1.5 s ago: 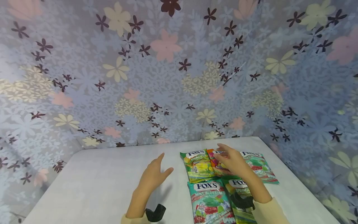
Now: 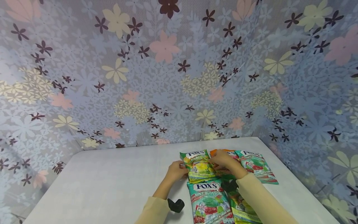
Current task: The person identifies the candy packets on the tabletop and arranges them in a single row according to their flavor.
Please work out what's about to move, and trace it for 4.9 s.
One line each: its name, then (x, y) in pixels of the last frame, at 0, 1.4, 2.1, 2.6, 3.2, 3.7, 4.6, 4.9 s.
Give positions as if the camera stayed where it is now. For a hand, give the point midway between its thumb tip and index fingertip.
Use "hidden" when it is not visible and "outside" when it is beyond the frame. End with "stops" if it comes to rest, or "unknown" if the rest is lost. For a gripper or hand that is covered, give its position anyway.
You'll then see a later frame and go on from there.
green Fox's Spring Tea candy packet: (198, 166) (192, 161) (172, 163) (150, 162) (132, 167) (120, 171) (118, 173) (118, 173)
left hand: (191, 165) (183, 160) (164, 161) (142, 163) (123, 168) (111, 171) (108, 173) (108, 174)
right hand: (214, 162) (208, 156) (189, 158) (168, 160) (150, 164) (139, 170) (137, 172) (136, 173)

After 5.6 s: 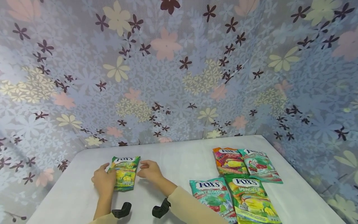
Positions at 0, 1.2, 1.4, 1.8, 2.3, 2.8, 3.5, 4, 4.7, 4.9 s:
green Fox's Spring Tea candy packet: (251, 198) (251, 198) (251, 198) (251, 198) (251, 198) (251, 200) (251, 200) (249, 198) (235, 195) (231, 194)
left hand: (116, 166) (198, 174) (205, 175) (223, 181) (236, 188) (238, 192) (242, 190) (237, 190) (223, 185) (218, 184)
right hand: (144, 168) (206, 170) (216, 171) (234, 174) (253, 175) (269, 182) (268, 189) (266, 191) (254, 184) (250, 182)

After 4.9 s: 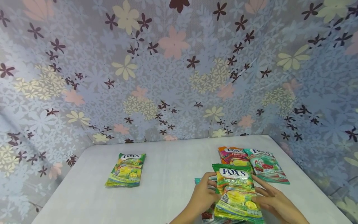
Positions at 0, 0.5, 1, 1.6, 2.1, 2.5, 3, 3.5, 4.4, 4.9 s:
green Fox's Spring Tea candy packet: (237, 193) (222, 192) (213, 191) (202, 189) (201, 190) (201, 190) (200, 190) (200, 191) (168, 171) (158, 168)
left hand: (224, 183) (210, 183) (200, 183) (191, 185) (191, 188) (190, 187) (190, 187) (190, 187) (159, 171) (149, 167)
right hand: (256, 182) (241, 180) (231, 179) (222, 182) (220, 183) (220, 184) (220, 182) (219, 182) (186, 167) (176, 164)

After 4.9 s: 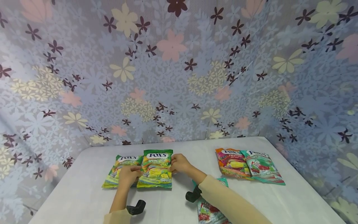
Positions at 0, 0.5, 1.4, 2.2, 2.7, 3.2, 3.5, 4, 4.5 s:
left hand: (147, 169) (143, 169) (142, 169) (142, 167) (161, 162) (181, 176) (190, 185) (198, 196) (202, 201)
right hand: (173, 165) (169, 165) (168, 166) (169, 161) (174, 162) (190, 169) (208, 174) (227, 180) (229, 189)

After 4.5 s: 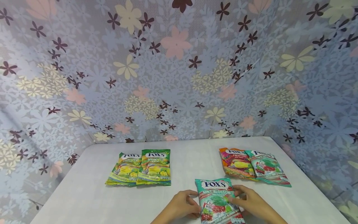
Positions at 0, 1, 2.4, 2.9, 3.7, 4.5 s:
teal Fox's Mint Blossom candy packet: (218, 201) (211, 195) (207, 192) (207, 194) (198, 182) (183, 164)
left hand: (205, 201) (199, 189) (196, 183) (195, 184) (186, 174) (175, 164)
right hand: (233, 190) (228, 184) (226, 184) (226, 184) (215, 174) (199, 160)

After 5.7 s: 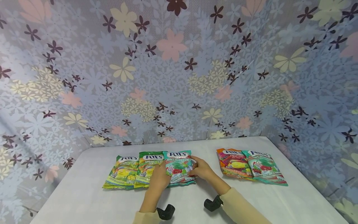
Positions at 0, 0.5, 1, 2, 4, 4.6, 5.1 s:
teal Fox's Mint Blossom candy packet: (265, 167) (265, 167) (265, 167) (265, 167) (265, 175) (261, 179) (249, 180)
left hand: (172, 168) (172, 168) (171, 169) (219, 169) (250, 175) (249, 179) (239, 176)
right hand: (193, 164) (193, 165) (195, 166) (248, 171) (282, 175) (278, 176) (266, 176)

